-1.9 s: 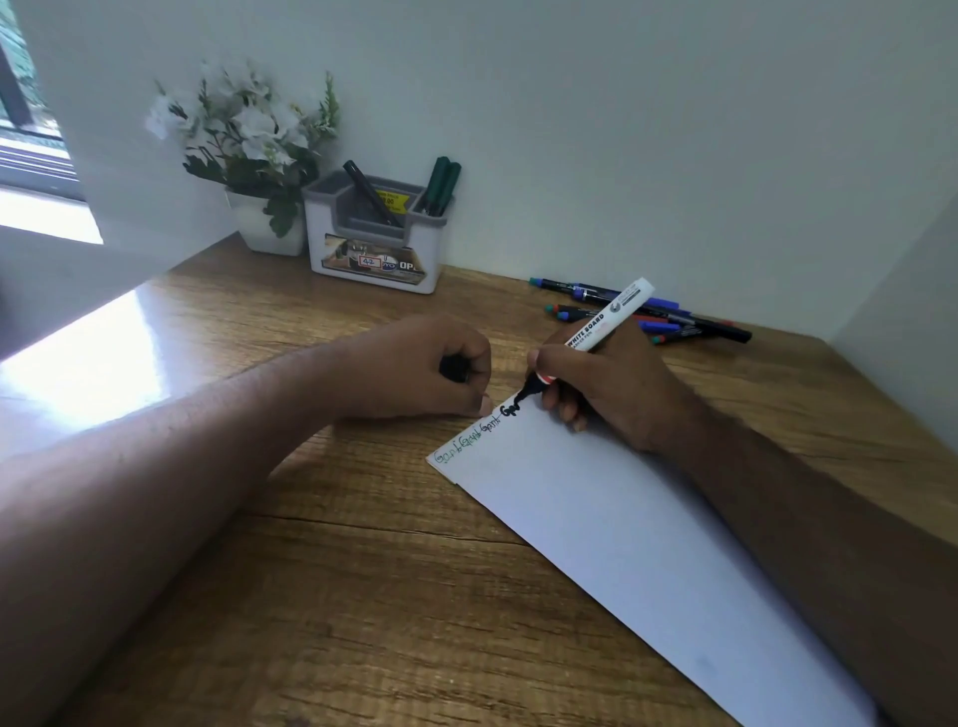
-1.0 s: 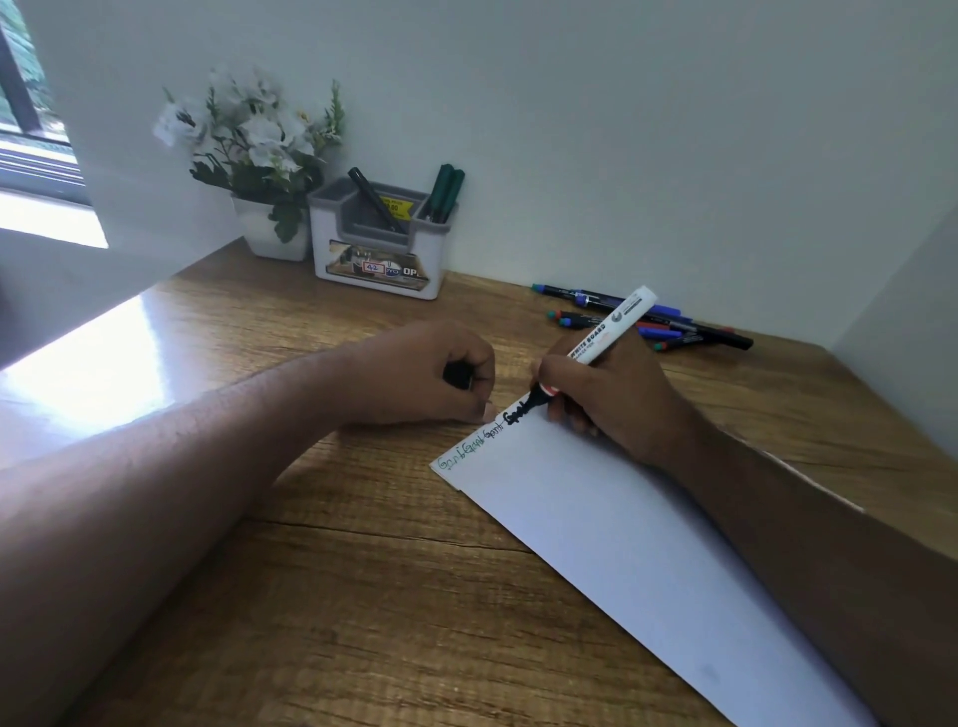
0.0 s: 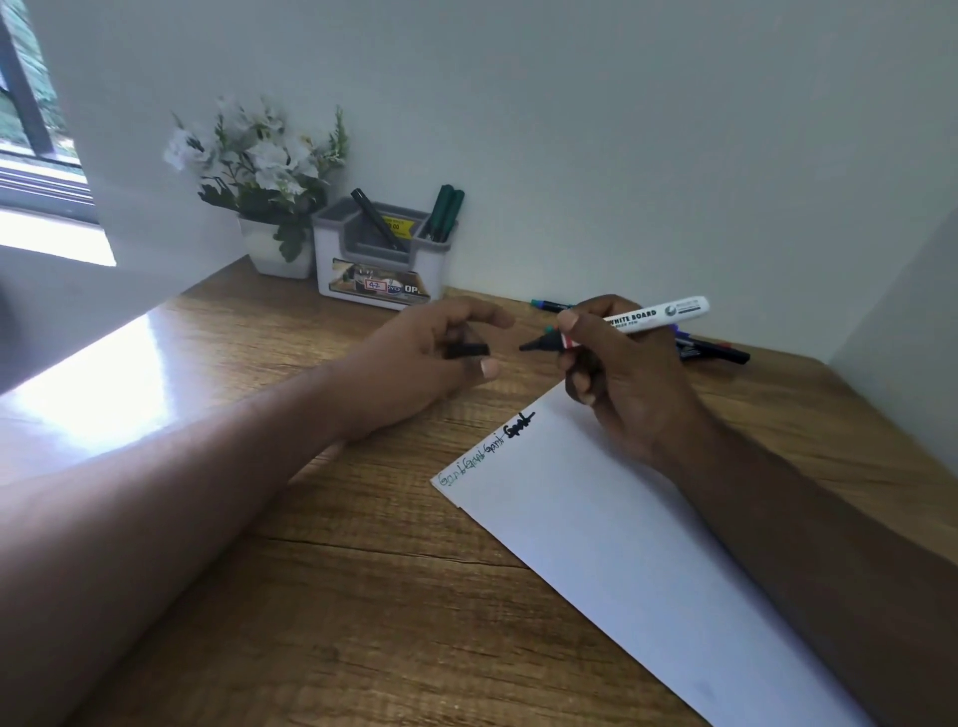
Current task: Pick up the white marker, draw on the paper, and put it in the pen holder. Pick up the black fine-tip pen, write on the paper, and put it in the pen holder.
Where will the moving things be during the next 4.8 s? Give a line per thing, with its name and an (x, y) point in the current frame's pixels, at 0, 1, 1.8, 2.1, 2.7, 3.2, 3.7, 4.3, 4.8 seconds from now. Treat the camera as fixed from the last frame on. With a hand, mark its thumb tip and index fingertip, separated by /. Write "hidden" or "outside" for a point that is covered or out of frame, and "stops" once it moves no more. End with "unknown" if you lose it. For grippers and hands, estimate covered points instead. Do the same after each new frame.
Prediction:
white whiteboard marker: (620, 324) (548, 337) (491, 233) (442, 167) (393, 232) stops
black fine-tip pen: (704, 348) (704, 348) (704, 348) (704, 348) (704, 348) (704, 348) (687, 332) (692, 322) (634, 310)
left hand: (501, 364)/(520, 328) (493, 317)/(514, 347) (385, 315)/(369, 247) (379, 321)/(357, 245) (380, 324)/(359, 251) (415, 345)/(447, 272) (593, 328)/(616, 303) (603, 333)/(620, 314) (627, 337)/(596, 336)
right hand: (554, 313)/(578, 331) (482, 351)/(492, 357) (488, 248)/(485, 175) (425, 173)/(479, 104) (394, 217)/(416, 187) (484, 277)/(480, 253) (686, 338)/(674, 333) (720, 336)/(703, 327) (601, 310)/(608, 319)

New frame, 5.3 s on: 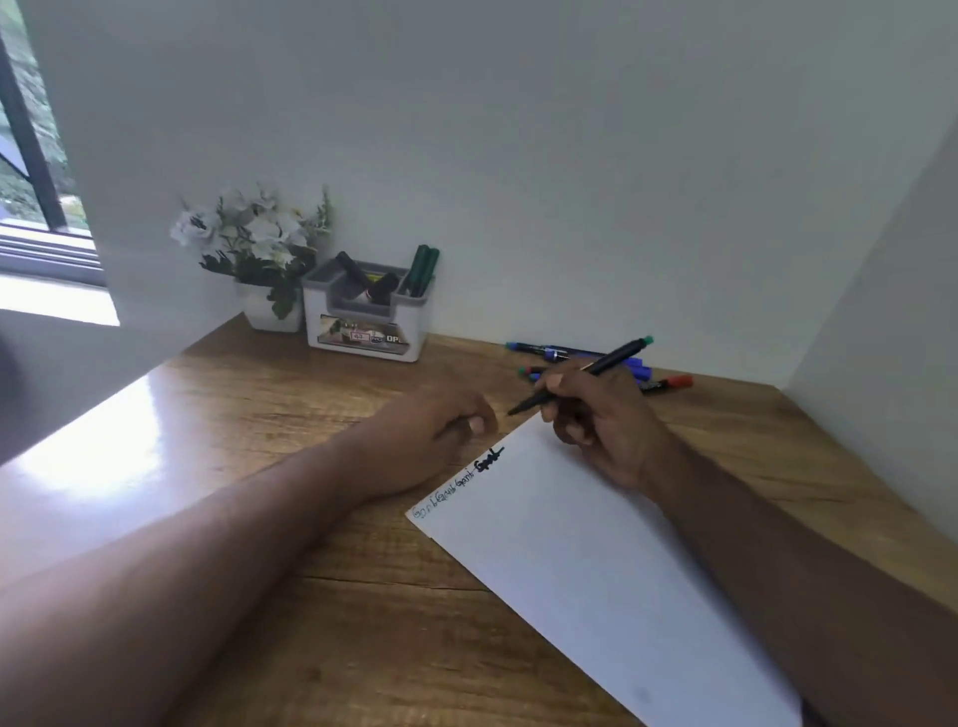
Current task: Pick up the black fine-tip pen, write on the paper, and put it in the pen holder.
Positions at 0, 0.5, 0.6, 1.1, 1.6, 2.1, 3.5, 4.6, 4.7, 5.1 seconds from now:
black fine-tip pen: (584, 375) (566, 392) (565, 392) (565, 392) (565, 392) (565, 392) (570, 386) (568, 387) (568, 387) (593, 370)
left hand: (481, 425)/(496, 427) (504, 463)/(503, 434) (502, 465)/(503, 433) (505, 465)/(505, 435) (506, 464)/(504, 435) (504, 463)/(502, 436) (505, 466)/(506, 434) (504, 463)/(506, 435) (505, 465)/(506, 435) (488, 412)/(496, 422)
right hand: (546, 379)/(540, 393) (531, 403)/(525, 419) (531, 402)/(525, 418) (529, 405)/(524, 421) (530, 405)/(529, 422) (531, 404)/(530, 423) (536, 398)/(533, 417) (534, 395)/(530, 415) (534, 395)/(530, 415) (560, 365)/(541, 382)

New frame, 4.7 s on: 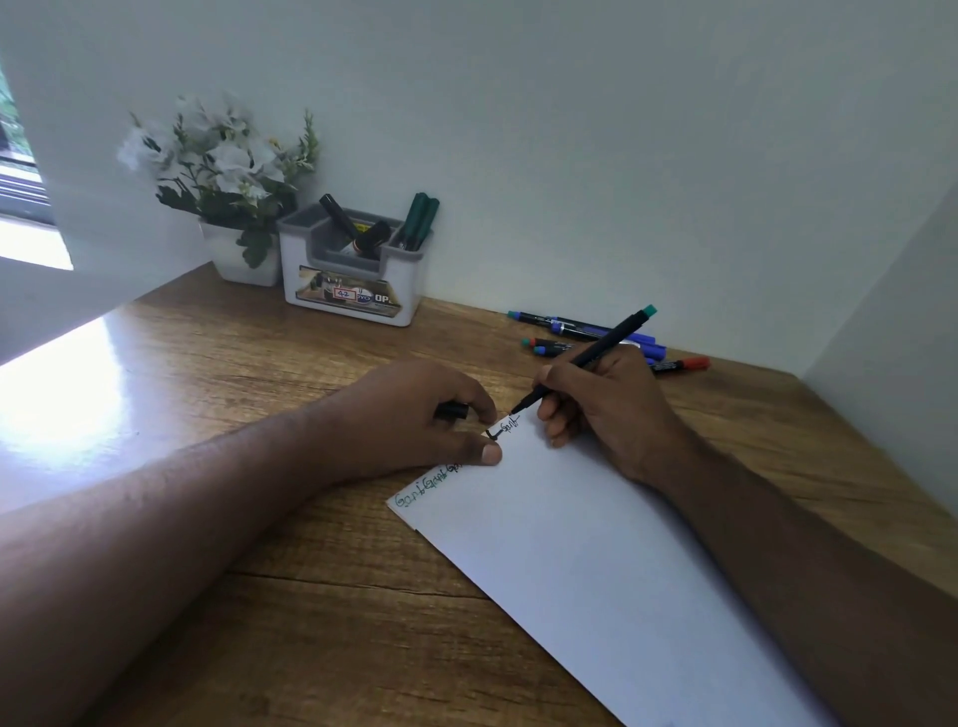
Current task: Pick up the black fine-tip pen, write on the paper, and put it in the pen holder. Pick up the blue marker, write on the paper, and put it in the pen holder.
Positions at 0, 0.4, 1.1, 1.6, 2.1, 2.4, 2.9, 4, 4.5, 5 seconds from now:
black fine-tip pen: (582, 361) (614, 343) (539, 359) (531, 345) (440, 268) (374, 230) (372, 250) stops
blue-capped marker: (566, 353) (566, 353) (566, 353) (566, 353) (566, 353) (566, 353) (566, 353) (493, 311) (572, 360) (676, 331)
left hand: (507, 447)/(508, 413) (489, 385)/(497, 398) (483, 380)/(496, 350) (471, 339)/(485, 328) (328, 288)/(324, 259) (329, 291)/(323, 258) (353, 290)/(357, 263) (476, 348)/(487, 296) (527, 380)/(535, 388) (517, 452)/(523, 416)
right hand: (542, 369)/(536, 391) (574, 335)/(553, 354) (503, 370)/(502, 359) (477, 361)/(471, 372) (429, 291)/(442, 311) (390, 242)/(390, 219) (374, 272)/(386, 192) (498, 316)/(505, 296) (533, 322)/(523, 355) (595, 341)/(611, 339)

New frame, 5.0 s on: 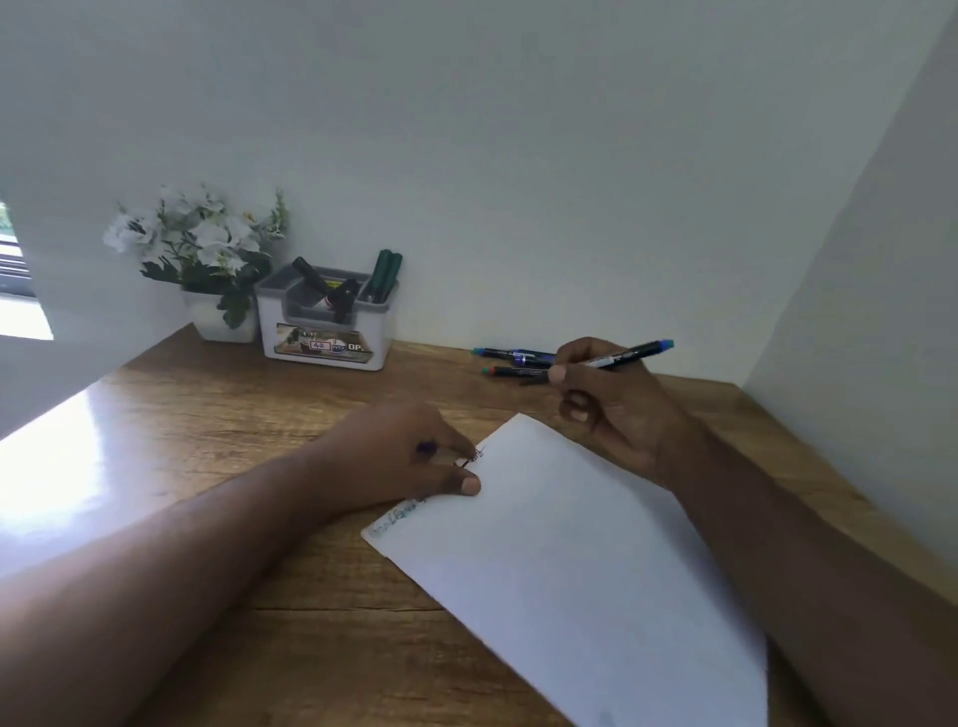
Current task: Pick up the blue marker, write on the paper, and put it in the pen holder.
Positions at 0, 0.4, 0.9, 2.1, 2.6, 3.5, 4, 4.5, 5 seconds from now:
blue-capped marker: (606, 361) (556, 391) (546, 397) (549, 393) (551, 391) (547, 392) (558, 388) (552, 390) (535, 366)
white sheet of paper: (576, 570) (560, 580) (561, 589) stops
left hand: (482, 478)/(488, 445) (474, 481)/(481, 451) (476, 479)/(482, 449) (473, 480)/(479, 452) (474, 482)/(478, 454) (474, 482)/(477, 455) (474, 482)/(479, 453) (473, 482)/(478, 453) (453, 392)/(454, 383)
right hand: (543, 374)/(555, 371) (507, 406)/(511, 419) (500, 411)/(505, 427) (508, 413)/(510, 425) (512, 410)/(513, 423) (509, 408)/(509, 426) (521, 400)/(516, 416) (514, 401)/(514, 416) (500, 368)/(494, 366)

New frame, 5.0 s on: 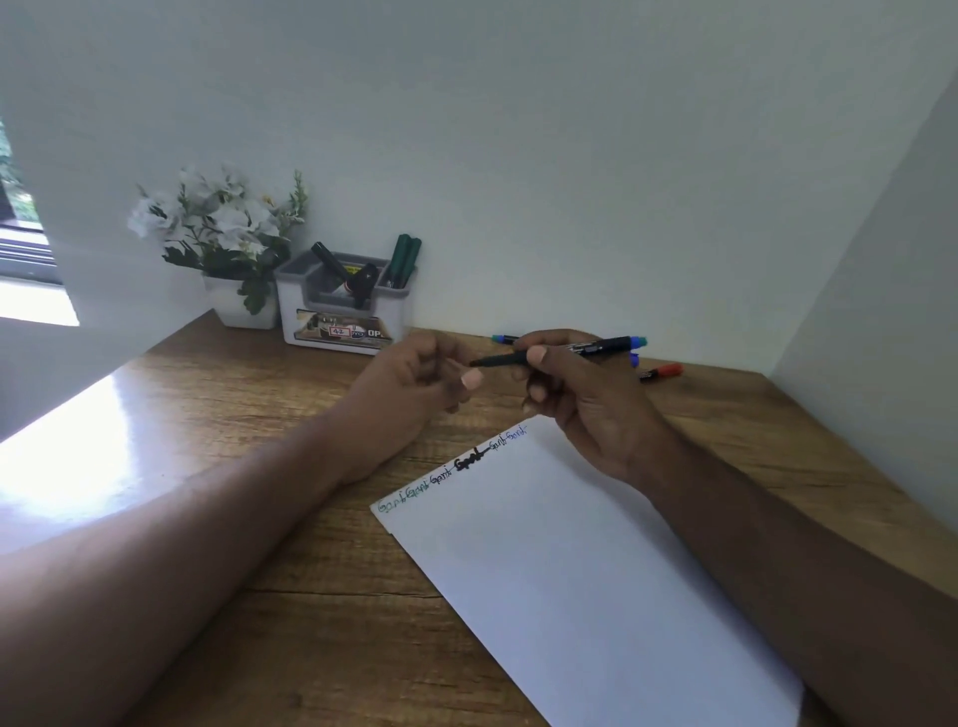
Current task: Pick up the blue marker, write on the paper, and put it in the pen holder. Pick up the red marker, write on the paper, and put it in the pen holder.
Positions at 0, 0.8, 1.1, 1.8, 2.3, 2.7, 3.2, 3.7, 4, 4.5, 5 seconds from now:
blue-capped marker: (560, 352) (504, 391) (502, 400) (491, 393) (355, 250) (320, 214) (319, 261) stops
red-capped marker: (552, 357) (552, 357) (552, 357) (552, 357) (552, 357) (552, 357) (552, 357) (552, 357) (547, 355) (536, 308) (596, 377)
left hand: (476, 378)/(476, 369) (449, 343)/(470, 371) (450, 368)/(475, 359) (444, 352)/(451, 340) (280, 322)/(268, 281) (311, 335)/(290, 286) (309, 327)/(324, 298) (480, 395)/(503, 376) (479, 392)/(497, 377) (504, 377)/(499, 349) (519, 389)/(536, 391)
right hand: (524, 354)/(519, 351) (465, 404)/(472, 392) (464, 416)/(470, 401) (484, 398)/(479, 386) (344, 269)/(342, 184) (328, 217)/(309, 139) (330, 234)/(324, 225) (547, 352)/(541, 347) (563, 373)/(539, 355) (534, 341)/(542, 327) (560, 362)/(529, 377)

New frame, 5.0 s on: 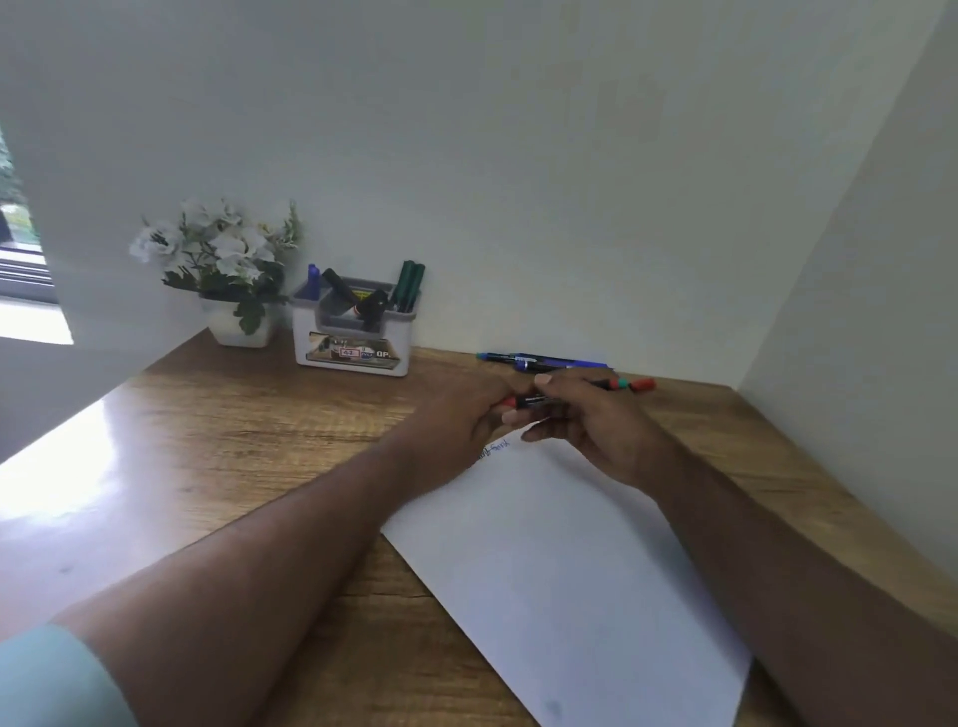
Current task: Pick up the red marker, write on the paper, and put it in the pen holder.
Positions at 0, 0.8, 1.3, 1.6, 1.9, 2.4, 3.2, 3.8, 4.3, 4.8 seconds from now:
left hand: (500, 404)/(516, 406) (505, 439)/(499, 442) (487, 437)/(474, 439) (487, 438)/(480, 440) stops
right hand: (537, 379)/(509, 393) (550, 397)/(550, 401) (537, 407)/(534, 419) (537, 409)/(534, 421) (536, 409)/(534, 419) (539, 406)/(538, 420) (540, 404)/(541, 419) (541, 400)/(541, 417) (536, 405)/(535, 419) (544, 397)/(545, 421)

